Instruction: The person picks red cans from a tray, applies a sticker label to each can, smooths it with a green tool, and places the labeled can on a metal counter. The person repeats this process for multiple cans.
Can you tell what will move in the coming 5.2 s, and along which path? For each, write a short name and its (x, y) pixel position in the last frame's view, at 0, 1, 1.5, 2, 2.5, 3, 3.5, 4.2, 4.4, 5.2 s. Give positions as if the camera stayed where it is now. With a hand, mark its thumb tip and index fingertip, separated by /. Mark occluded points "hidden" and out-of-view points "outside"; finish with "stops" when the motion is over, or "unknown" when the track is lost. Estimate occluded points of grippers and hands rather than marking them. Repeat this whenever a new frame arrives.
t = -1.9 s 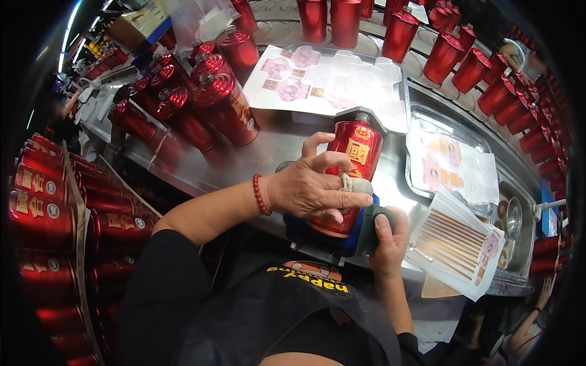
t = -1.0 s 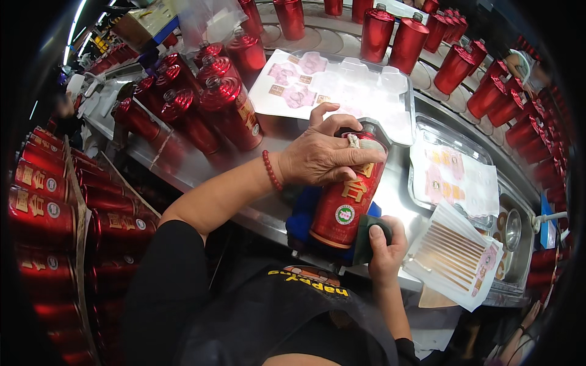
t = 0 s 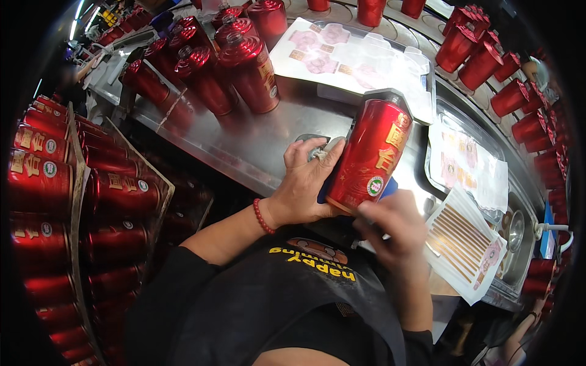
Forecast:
red bottle with gold characters: (369, 154) (376, 153) (367, 160) (364, 161) (365, 160) (364, 157) (364, 157) (253, 78) (145, 61) (170, 83)
green scraper: (368, 222) (351, 226) (384, 209) (384, 207) (392, 199) (400, 201) (390, 197) (425, 200) (423, 195) (472, 145)
left hand: (348, 206)/(342, 144) (349, 210)/(350, 153) (364, 183)/(392, 157) (382, 135)/(402, 119) (365, 147)/(386, 119) (363, 205)/(385, 187) (360, 98)/(367, 97) outside/(228, 0) outside/(125, 9) (162, 55)/(152, 62)
right hand: (365, 216)/(367, 204) (362, 229)/(366, 215) (387, 192)/(390, 191) (387, 190)/(389, 191) (399, 184)/(398, 184) (411, 186)/(408, 187) (402, 183)/(401, 183) (445, 186)/(438, 181) (443, 184)/(435, 179) (482, 130)/(480, 112)

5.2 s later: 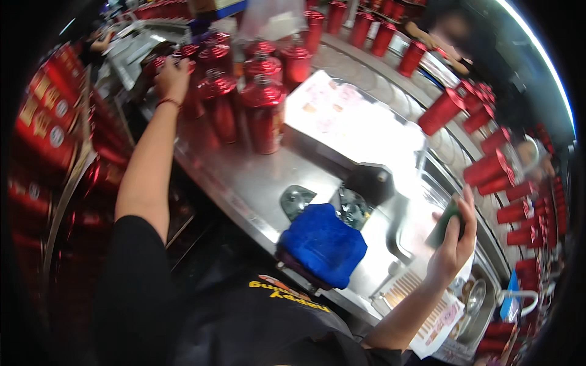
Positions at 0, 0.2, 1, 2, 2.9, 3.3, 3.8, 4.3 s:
red bottle with gold characters: (186, 90) (173, 87) (188, 89) stops
plain red bottle: hidden hidden hidden (407, 82) (445, 184) (352, 232) (353, 224) (351, 222)
red bottle with gold characters: (221, 108) (221, 108) (227, 102) (228, 87) stops
left hand: (187, 59)/(176, 61) (174, 58)/(160, 57) (230, 76)/(218, 65) (229, 57)/(216, 55) (425, 232)/(426, 141) (366, 209)/(362, 199) (357, 202)/(360, 180) (381, 293)/(375, 283)
right hand: (458, 215)/(461, 199) (486, 156)/(484, 145) (379, 68)/(370, 56) (422, 64)/(421, 52) (485, 142)/(475, 142) (393, 212)/(386, 199) (429, 267)/(431, 250) (441, 283)/(443, 281)

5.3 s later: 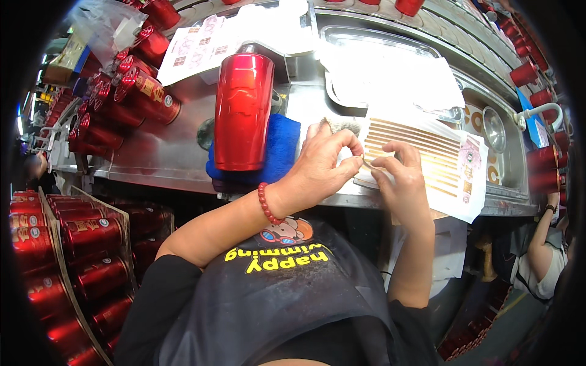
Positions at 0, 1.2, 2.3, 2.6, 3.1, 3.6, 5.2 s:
plain red bottle: (244, 110) (244, 110) (254, 114) (245, 110) (232, 107) (232, 107) (236, 111)
sheet of gold strips: (414, 156) (410, 153) (372, 151) stops
thin gold sticker strip: (371, 167) (384, 168) (357, 87) (348, 67) (261, 182) (247, 166) (253, 165)
left hand: (357, 165)/(355, 156) (369, 167)/(366, 162) (255, 178)/(225, 122) (256, 167)/(223, 109) (246, 189)/(251, 148) (230, 162)/(224, 154) (234, 160)/(222, 136)
right hand: (378, 173)/(378, 162) (396, 172)/(400, 170) (376, 37)/(380, 37) (360, 75)/(367, 74) (279, 187)/(273, 178) (263, 165)/(275, 165) (270, 167)/(286, 165)

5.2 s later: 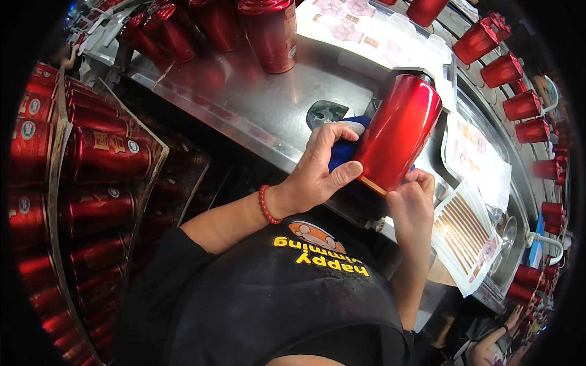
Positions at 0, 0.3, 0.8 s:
left hand: (367, 175)/(356, 138) (361, 171)/(352, 140) (353, 200)/(362, 202)

